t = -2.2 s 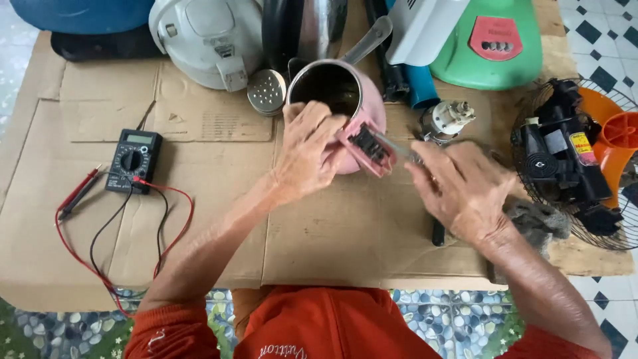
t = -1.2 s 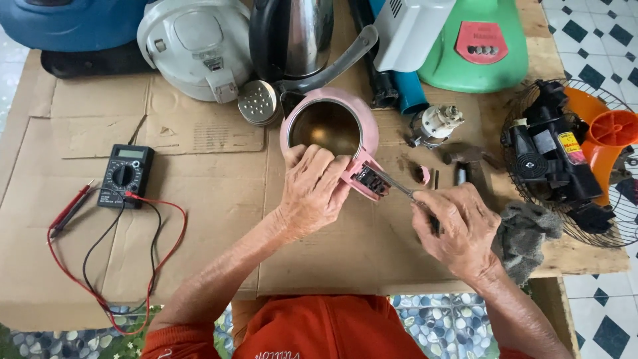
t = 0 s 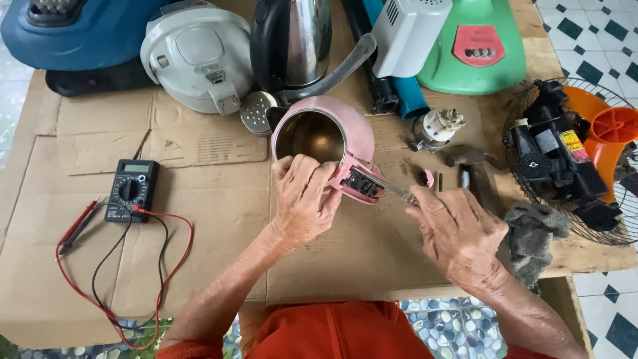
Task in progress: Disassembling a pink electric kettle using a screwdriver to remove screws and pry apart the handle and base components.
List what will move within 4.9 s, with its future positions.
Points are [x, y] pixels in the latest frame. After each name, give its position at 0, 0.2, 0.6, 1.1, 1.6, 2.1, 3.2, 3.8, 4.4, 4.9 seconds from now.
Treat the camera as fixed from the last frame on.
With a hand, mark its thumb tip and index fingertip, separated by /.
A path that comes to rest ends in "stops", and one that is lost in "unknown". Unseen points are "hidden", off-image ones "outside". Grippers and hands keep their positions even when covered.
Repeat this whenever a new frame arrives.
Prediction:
screwdriver: [410, 198] [408, 198] [408, 198] [412, 226] [402, 228] [398, 227] [409, 223] [400, 222] stops
left hand: [344, 180]/[341, 166] [343, 179]/[340, 166] [342, 180]/[339, 166] [342, 188]/[342, 174] [345, 190]/[342, 175] [345, 190]/[341, 175] [347, 194]/[340, 170] stops
right hand: [414, 207]/[413, 186] [409, 200]/[415, 181] [408, 201]/[414, 190] [415, 230]/[422, 221] [404, 233]/[410, 221] [398, 232]/[405, 220] [411, 229]/[417, 216] [401, 229]/[405, 217] stops

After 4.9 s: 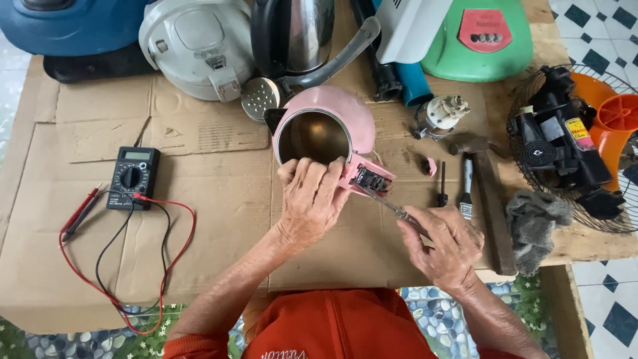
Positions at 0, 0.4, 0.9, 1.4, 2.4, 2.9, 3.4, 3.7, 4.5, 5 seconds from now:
pink electric kettle: [325, 133] [325, 132] [325, 133] [324, 133] [321, 133] [321, 131] [318, 130] [317, 131] [326, 109] [332, 108]
screwdriver: [401, 212] [398, 213] [398, 215] [395, 215] [394, 212] [397, 213] [393, 207] [393, 207] [402, 179] [400, 186]
left hand: [352, 183]/[345, 157] [352, 181]/[345, 159] [352, 179]/[348, 159] [352, 178]/[347, 158] [349, 177]/[340, 162] [348, 176]/[341, 160] [345, 174]/[339, 159] [345, 173]/[338, 158] [358, 141]/[349, 126] [361, 146]/[351, 131]
right hand: [404, 215]/[408, 207] [399, 216]/[404, 203] [400, 219]/[405, 208] [396, 221]/[406, 210] [385, 218]/[407, 195] [391, 218]/[404, 198] [401, 217]/[396, 202] [393, 209]/[402, 197] [402, 187]/[411, 173] [398, 196]/[408, 183]

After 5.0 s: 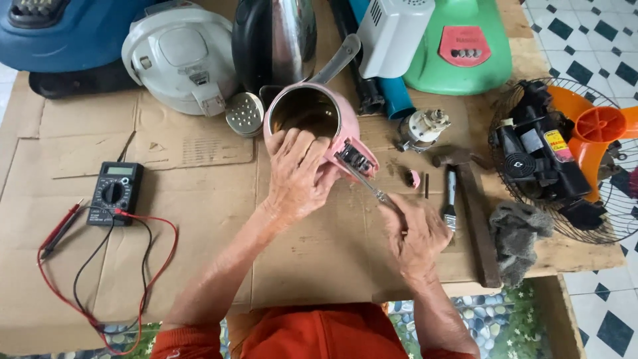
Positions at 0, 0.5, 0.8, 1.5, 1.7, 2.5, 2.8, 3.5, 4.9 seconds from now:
pink electric kettle: [313, 123] [307, 128] [303, 131] [306, 135] [307, 136] [310, 141] [310, 141] [307, 142] [305, 143]
screwdriver: [382, 196] [379, 200] [378, 205] [386, 207] [383, 207] [403, 201] [406, 200] [399, 199] [398, 197]
left hand: [343, 159]/[332, 144] [335, 161]/[327, 148] [330, 166]/[323, 154] [332, 173]/[324, 155] [333, 173]/[324, 156] [334, 181]/[332, 163] [334, 181]/[331, 164] [335, 179]/[329, 170] [334, 179]/[326, 175]
right hand: [380, 206]/[389, 194] [380, 206]/[386, 196] [375, 211]/[385, 202] [398, 212]/[396, 204] [382, 218]/[393, 202] [403, 215]/[412, 198] [407, 211]/[412, 193] [400, 205]/[406, 200] [398, 205]/[406, 195]

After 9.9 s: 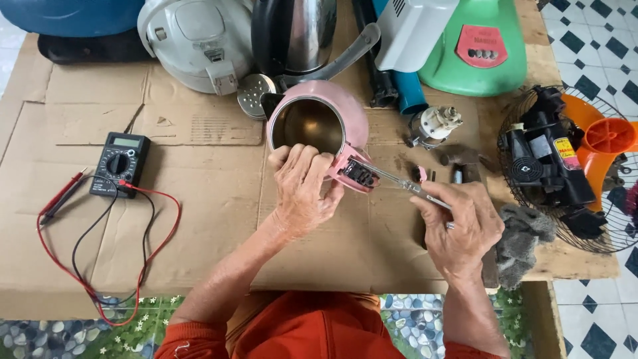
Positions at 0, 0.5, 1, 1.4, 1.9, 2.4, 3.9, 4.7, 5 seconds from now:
screwdriver: [409, 185] [410, 190] [410, 196] [403, 206] [399, 209] [390, 208] [390, 220] [386, 219] [383, 214]
right hand: [410, 195]/[424, 183] [410, 195]/[419, 182] [409, 208]/[415, 190] [405, 216]/[411, 200] [401, 212]/[408, 206] [393, 217]/[404, 202] [393, 230]/[402, 215] [389, 223]/[396, 212] [383, 223]/[393, 211]

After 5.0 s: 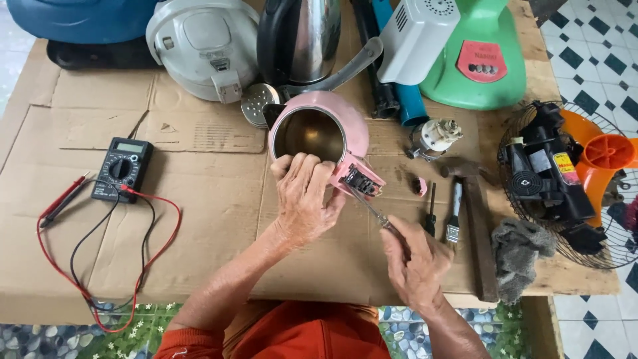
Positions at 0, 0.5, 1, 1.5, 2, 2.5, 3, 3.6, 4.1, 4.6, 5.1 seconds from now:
screwdriver: [383, 220] [380, 218] [382, 217] [384, 222] [405, 221] [412, 210] [412, 209] [409, 208] [392, 212] [379, 211] [397, 212]
left hand: [343, 181]/[334, 168] [339, 185]/[332, 167] [341, 183]/[330, 170] [344, 186]/[332, 172] [341, 192]/[337, 179] [337, 192]/[336, 180] [338, 192]/[336, 180] [347, 190]/[337, 185] [341, 188]/[330, 185] [329, 188]/[318, 181] [329, 185]/[320, 177]
right hand: [383, 229]/[393, 218] [384, 221]/[392, 217] [380, 222]/[387, 214] [382, 225]/[392, 211] [405, 228]/[414, 213] [411, 222]/[416, 200] [413, 221]/[418, 199] [411, 218]/[412, 210] [395, 217]/[392, 214] [381, 218]/[376, 212] [394, 215]/[390, 209]

